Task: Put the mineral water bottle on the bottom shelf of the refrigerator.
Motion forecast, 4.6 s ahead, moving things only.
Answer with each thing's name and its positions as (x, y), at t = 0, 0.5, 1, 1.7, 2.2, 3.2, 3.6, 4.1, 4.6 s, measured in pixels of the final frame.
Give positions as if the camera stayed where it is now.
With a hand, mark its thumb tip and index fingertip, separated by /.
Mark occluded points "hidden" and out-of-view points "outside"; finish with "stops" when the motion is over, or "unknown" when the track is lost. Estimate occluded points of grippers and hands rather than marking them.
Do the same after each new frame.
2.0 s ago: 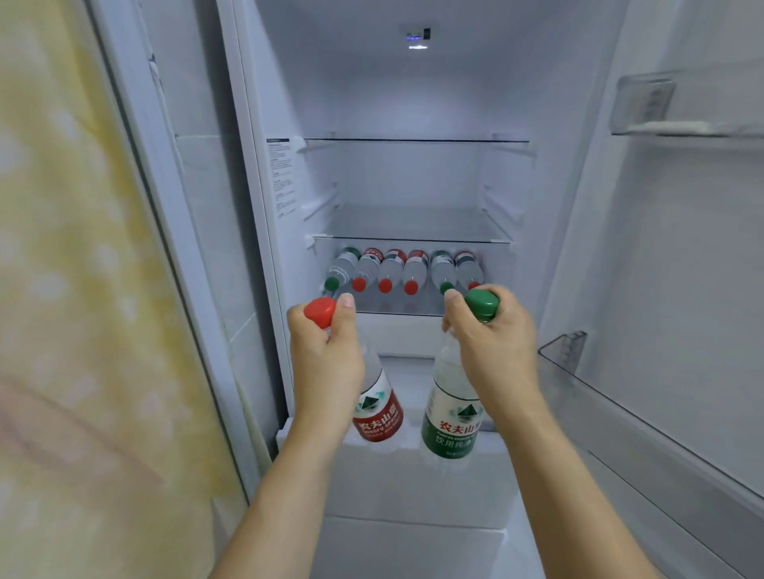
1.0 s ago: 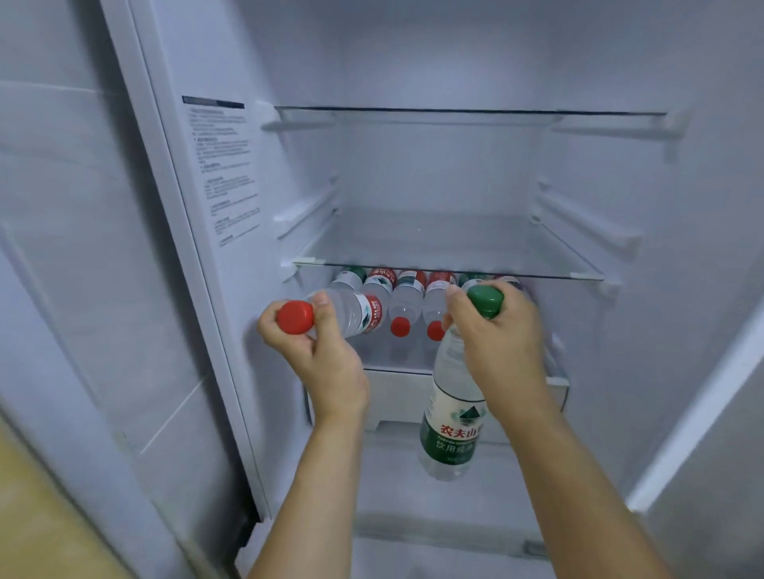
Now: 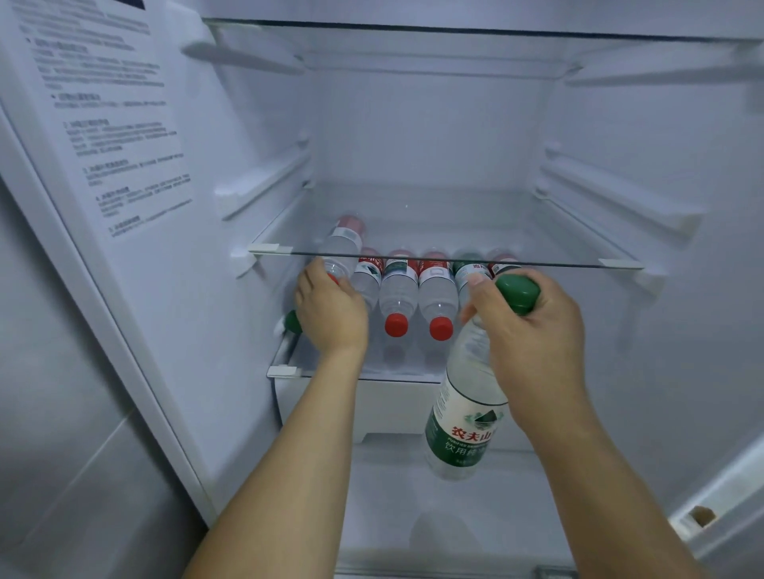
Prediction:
green-capped water bottle with green and white label: (470, 392) (460, 350) (421, 298) (385, 252) (385, 250) (385, 250) (385, 250) hidden hidden
left hand: (337, 283)/(318, 264) (462, 393)/(453, 337) (401, 310)/(408, 265) (337, 289)/(368, 256) (358, 291)/(352, 263) (316, 348)/(295, 299) (156, 465)/(117, 377) unknown
right hand: (478, 268)/(481, 301) (503, 258)/(505, 277) (466, 313)/(461, 290) (376, 292)/(392, 268) (387, 300)/(392, 282) (379, 346)/(384, 288) (266, 415)/(269, 327) unknown

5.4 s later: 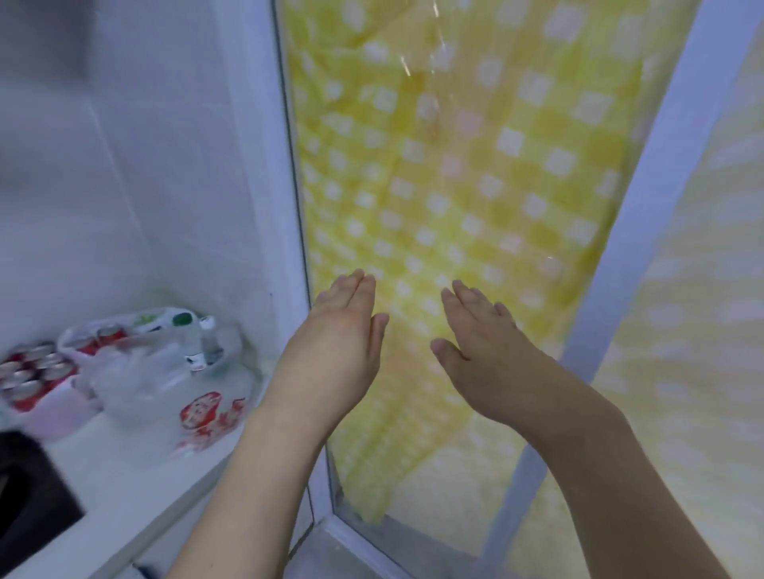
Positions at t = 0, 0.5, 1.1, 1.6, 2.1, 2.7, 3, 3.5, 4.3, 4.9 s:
green-capped water bottle with green and white label: (191, 344) (191, 344) (191, 344) (191, 344) (190, 342) (124, 278) (68, 271) outside hidden hidden
white-capped water bottle with dark green label: (211, 343) (211, 343) (211, 343) (211, 343) (207, 342) (165, 276) (127, 259) (5, 334) hidden hidden
left hand: (382, 310)/(369, 269) (166, 321)/(156, 291) (136, 292)/(132, 279) (170, 300)/(166, 293) (190, 324)/(188, 317) (116, 251)/(108, 249) (25, 213)/(14, 218) outside unknown
right hand: (431, 330)/(442, 277) (226, 323)/(228, 279) (194, 295)/(193, 274) (196, 312)/(202, 298) (201, 330)/(206, 323) (156, 249)/(165, 247) (103, 201)/(112, 218) outside unknown

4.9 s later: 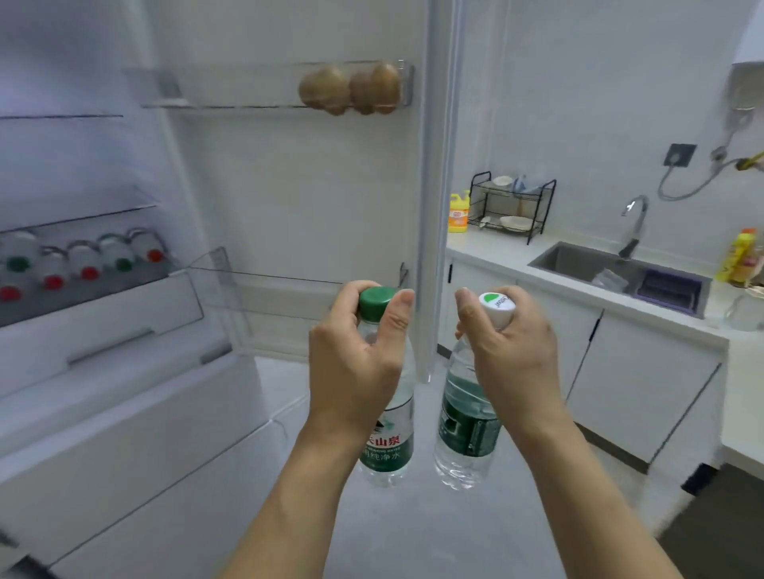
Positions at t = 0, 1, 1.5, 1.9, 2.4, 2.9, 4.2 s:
green-capped water bottle with green and white label: (390, 406) (153, 375) (112, 331) (50, 315) (30, 273) (21, 235) (54, 239)
white-capped water bottle with dark green label: (472, 406) (227, 364) (190, 320) (132, 312) (125, 302) (129, 308) (134, 306)
left hand: (406, 291)/(395, 303) (100, 280)/(101, 297) (32, 249)/(35, 263) outside outside (20, 210)/(13, 207) (72, 263)/(66, 245)
right hand: (461, 288)/(471, 312) (182, 267)/(198, 289) (141, 238)/(154, 252) (81, 233)/(98, 250) (79, 230)/(96, 246) (91, 243)/(104, 258) (103, 246)/(115, 259)

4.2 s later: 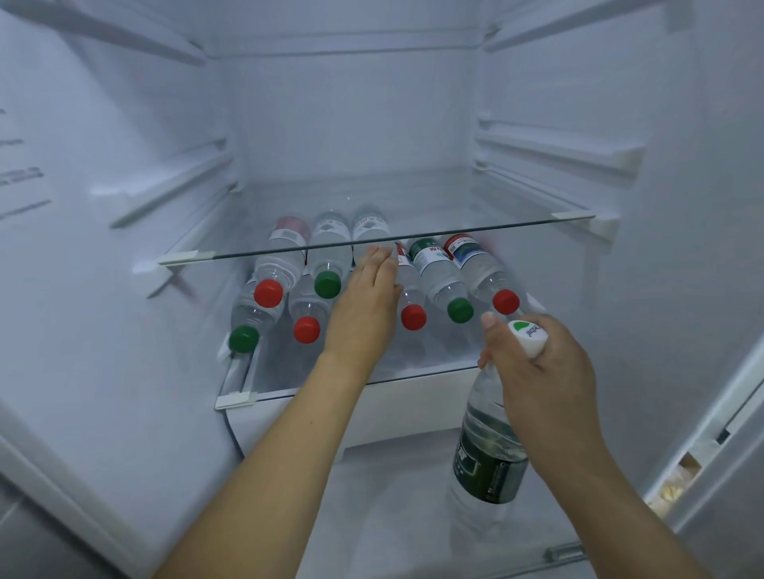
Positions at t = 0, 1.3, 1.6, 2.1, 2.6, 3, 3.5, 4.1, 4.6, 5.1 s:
white-capped water bottle with dark green label: (493, 442) (490, 291) (473, 282) (440, 268) (419, 251) (415, 247) (414, 245) (423, 243) stops
left hand: (391, 291)/(390, 260) (430, 306)/(438, 254) (435, 301)/(427, 248) (406, 291)/(397, 252) (385, 275)/(373, 249) (383, 275)/(373, 247) (382, 275)/(373, 248) (388, 283)/(370, 254) (381, 331)/(356, 282) (330, 322)/(295, 263)
right hand: (493, 310)/(495, 336) (545, 305)/(556, 279) (496, 308)/(518, 275) (434, 300)/(463, 269) (430, 272)/(446, 254) (422, 268)/(444, 246) (422, 268)/(444, 242) (431, 309)/(451, 274) (426, 343)/(448, 285) (423, 324)/(438, 254)

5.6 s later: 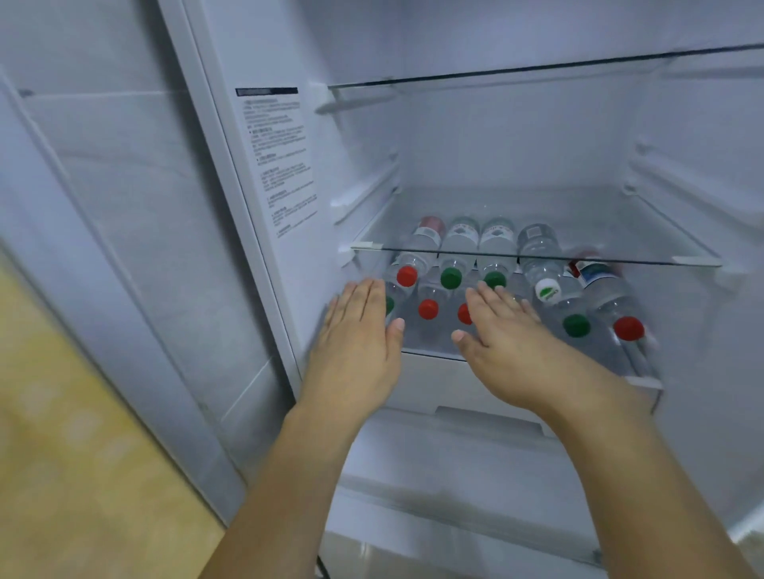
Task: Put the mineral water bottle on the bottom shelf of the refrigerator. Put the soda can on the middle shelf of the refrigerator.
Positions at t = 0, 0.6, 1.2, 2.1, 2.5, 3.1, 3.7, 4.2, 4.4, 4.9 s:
left hand: (395, 313)/(376, 271) (257, 388)/(228, 326) outside unknown
right hand: (457, 324)/(469, 279) (338, 379)/(341, 320) outside/(40, 477) unknown

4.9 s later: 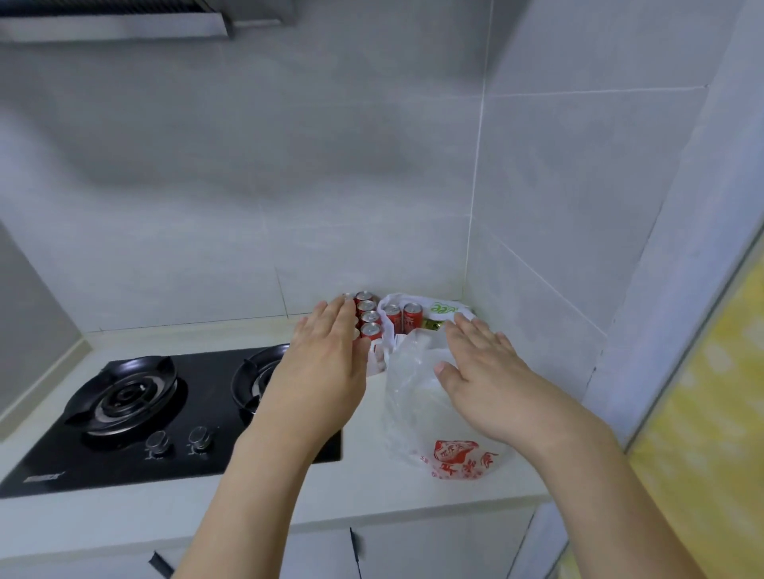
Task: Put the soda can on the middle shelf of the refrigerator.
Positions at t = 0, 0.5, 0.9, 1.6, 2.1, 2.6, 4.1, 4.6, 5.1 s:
red soda can: (351, 340) (351, 340) (351, 340) (351, 340) (351, 340) (350, 337) (311, 257) (267, 258) (142, 290)
red soda can: (371, 334) (371, 334) (371, 334) (371, 334) (371, 334) (370, 333) (356, 252) (312, 249) (207, 276)
left hand: (363, 330)/(348, 288) (322, 274)/(315, 250) (330, 260)/(323, 242) (334, 275)/(329, 261) (344, 317)/(339, 314) (355, 333)/(342, 335) (320, 235)/(304, 227) (282, 231)/(260, 222) (163, 252)/(128, 246)
right hand: (440, 354)/(446, 308) (374, 293)/(380, 266) (374, 276)/(378, 254) (376, 294)/(378, 285) (370, 321)/(382, 321) (361, 339)/(377, 328) (354, 231)/(361, 224) (302, 223)/(306, 222) (184, 244)/(192, 247)

